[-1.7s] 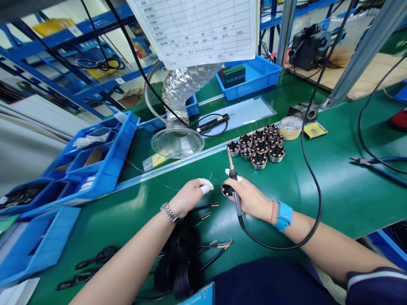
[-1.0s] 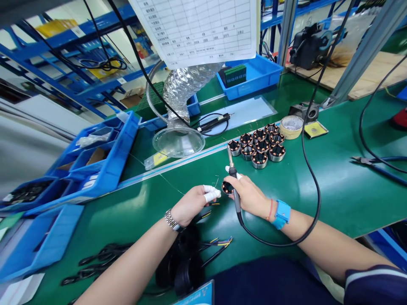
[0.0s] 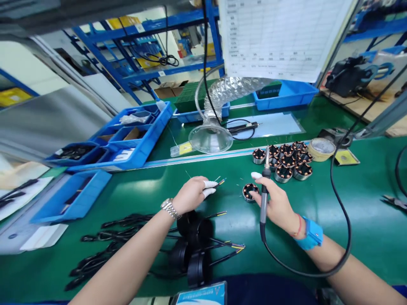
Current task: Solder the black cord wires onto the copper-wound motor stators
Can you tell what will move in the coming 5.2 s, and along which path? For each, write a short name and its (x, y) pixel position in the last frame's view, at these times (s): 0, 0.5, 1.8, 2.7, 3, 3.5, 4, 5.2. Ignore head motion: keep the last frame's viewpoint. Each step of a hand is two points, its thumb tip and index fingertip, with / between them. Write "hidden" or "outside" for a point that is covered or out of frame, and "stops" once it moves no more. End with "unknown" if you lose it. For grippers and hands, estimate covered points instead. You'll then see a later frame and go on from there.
soldering iron: (265, 188) (241, 188) (251, 183) (248, 190) (250, 191) (260, 193) (289, 195) (283, 186)
copper-wound motor stator: (250, 192) (239, 192) (240, 192) hidden hidden (249, 193) stops
black cord with round housing: (135, 220) (133, 209) (129, 207) (133, 207) (134, 206) (143, 205) (154, 201) (158, 199)
thin solder wire: (187, 173) (189, 177) (186, 170) (190, 170) (189, 169) (195, 165) (203, 165) (203, 166)
left hand: (217, 191)/(221, 190) (217, 195)/(227, 188) (227, 188)/(228, 195) (228, 192)/(228, 200) (228, 190)/(227, 198) (230, 181)/(228, 186) (234, 183)/(232, 188) (234, 183)/(233, 187)
right hand: (252, 195)/(251, 183) (234, 191)/(230, 184) (236, 188)/(236, 179) (233, 191)/(234, 183) (233, 190)/(237, 181) (252, 202)/(249, 189) (266, 188)/(262, 178) (263, 183)/(260, 181)

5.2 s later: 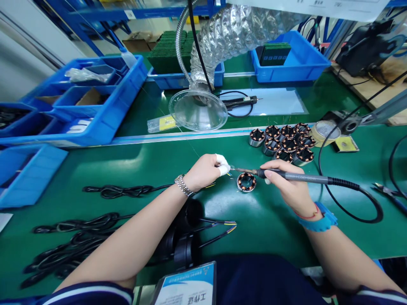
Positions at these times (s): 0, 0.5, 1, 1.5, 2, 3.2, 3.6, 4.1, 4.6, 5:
soldering iron: (289, 176) (289, 176) (289, 175) (290, 174) (292, 175) (249, 179) (254, 181) (254, 180) (250, 180) (250, 180)
black cord with round housing: (125, 191) (125, 192) (126, 192) (126, 192) (126, 192) (111, 197) stops
thin solder wire: (191, 147) (191, 148) (191, 148) (191, 148) (191, 148) (183, 156) (156, 154) (172, 152) (178, 152) (178, 152)
left hand: (229, 169)/(227, 174) (228, 169)/(227, 173) (229, 169)/(228, 174) (229, 170)/(228, 174) (230, 170)/(229, 174) (223, 178)/(229, 182) (220, 174)/(222, 176) (227, 183)/(230, 183) (227, 177)/(226, 180) (227, 178)/(226, 181)
right hand: (266, 172)/(261, 169) (266, 171)/(261, 168) (266, 171)/(261, 168) (267, 170)/(262, 168) (267, 171)/(267, 162) (235, 178)/(232, 168) (234, 181)/(239, 162) (234, 181)/(237, 164) (238, 182)/(235, 167) (237, 181)/(236, 167)

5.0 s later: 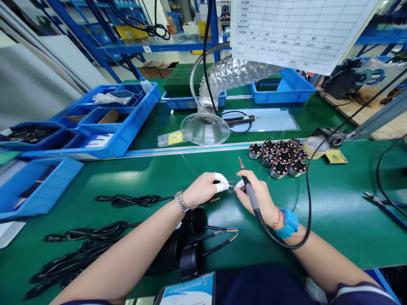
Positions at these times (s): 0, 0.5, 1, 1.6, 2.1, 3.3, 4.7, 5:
soldering iron: (249, 188) (288, 200) (284, 197) (281, 196) (282, 195) (282, 198) (252, 192) (253, 192)
right hand: (238, 189)/(237, 176) (267, 196)/(260, 190) (263, 194)/(257, 190) (259, 193)/(253, 189) (262, 192)/(256, 188) (265, 190)/(261, 184) (236, 193)/(237, 176) (236, 193)/(237, 178)

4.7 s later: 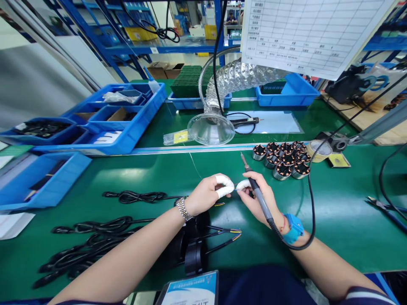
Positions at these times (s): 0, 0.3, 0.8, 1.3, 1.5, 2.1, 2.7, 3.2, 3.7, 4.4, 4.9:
soldering iron: (257, 191) (258, 192) (257, 203) (254, 188) (254, 190) (253, 189) (275, 205) (289, 210) (287, 209) (288, 209) (291, 208)
thin solder wire: (195, 165) (191, 166) (205, 164) (197, 163) (196, 164) (198, 164) stops
left hand: (234, 190)/(233, 193) (236, 193)/(236, 194) (234, 201)/(236, 204) (235, 186)/(236, 189) (236, 187)/(236, 190) (235, 189)/(235, 192) stops
right hand: (241, 192)/(242, 176) (241, 192)/(242, 178) (251, 203)/(244, 195) (242, 191)/(240, 175) (244, 192)/(241, 177) (243, 192)/(241, 176) (259, 199)/(255, 186) (269, 206)/(263, 197) (266, 205)/(260, 197) (267, 204)/(260, 196) (271, 204)/(265, 196)

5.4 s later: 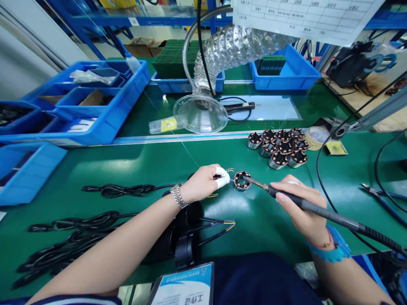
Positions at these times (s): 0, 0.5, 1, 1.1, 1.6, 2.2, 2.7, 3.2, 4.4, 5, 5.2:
soldering iron: (302, 203) (359, 185) (345, 165) (333, 176) (257, 184) (270, 176) (255, 189) (254, 186) (252, 173) (251, 179) (246, 179)
copper-wound motor stator: (242, 180) (242, 180) (242, 180) (242, 180) (244, 187) (249, 196) (246, 182) (246, 184) (248, 184) (246, 184) (242, 182)
black cord with round housing: (123, 191) (122, 192) (115, 194) (116, 192) (116, 196) (101, 198) (113, 195) (121, 190) (130, 190) stops
thin solder wire: (189, 152) (188, 153) (184, 150) (182, 151) (177, 154) (175, 149) (185, 154) (192, 151) (197, 148) (188, 152) (191, 151)
left hand: (227, 181)/(228, 185) (229, 181)/(229, 185) (226, 171)/(227, 174) (215, 159)/(217, 154) (218, 175)/(223, 172) (209, 176)/(208, 183) (214, 179)/(219, 174) (224, 180)/(221, 187) (233, 178)/(234, 176) (227, 185)/(227, 183) (228, 181)/(226, 185)
right hand: (278, 197)/(271, 186) (334, 174)/(333, 162) (326, 157)/(330, 146) (308, 166)/(308, 157) (244, 189)/(243, 178) (249, 176)/(246, 171) (247, 193)/(243, 185) (245, 185)/(241, 177) (243, 176)/(241, 164) (244, 183)/(240, 171) (242, 181)/(236, 173)

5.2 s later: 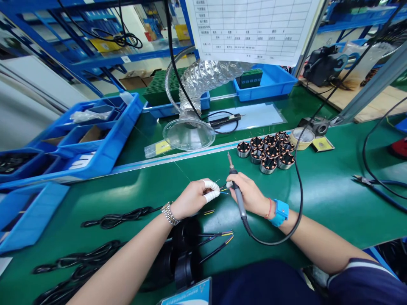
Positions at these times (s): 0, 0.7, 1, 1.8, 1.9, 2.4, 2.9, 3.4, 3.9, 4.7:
soldering iron: (237, 188) (242, 184) (242, 184) (244, 185) (241, 190) (244, 191) (243, 190) (243, 189) (247, 188) (221, 155)
copper-wound motor stator: (234, 191) (237, 189) (237, 191) (239, 190) (238, 193) (240, 191) (238, 189) (238, 189) (240, 187) (217, 155)
black cord with round housing: (123, 217) (126, 216) (126, 216) (124, 216) (125, 215) (125, 216) (126, 217) (126, 216) (122, 218) (92, 176)
thin solder wire: (181, 170) (182, 170) (185, 170) (180, 171) (182, 170) (187, 170) (189, 168) (190, 169) hidden hidden
left hand: (220, 193)/(219, 196) (225, 190)/(226, 194) (227, 188)/(227, 192) (223, 195)/(226, 187) (220, 195)/(222, 190) (226, 193)/(229, 190) (226, 192)/(230, 190) (226, 192)/(230, 189) (207, 189)/(214, 183) (102, 179)/(98, 174)
right hand: (234, 191)/(226, 184) (234, 190)/(231, 176) (233, 190)/(230, 176) (234, 192)/(230, 179) (234, 196)/(229, 185) (238, 192)/(231, 185) (235, 193)/(230, 183) (236, 191)/(231, 181) (240, 191)/(235, 180) (219, 159)/(211, 150)

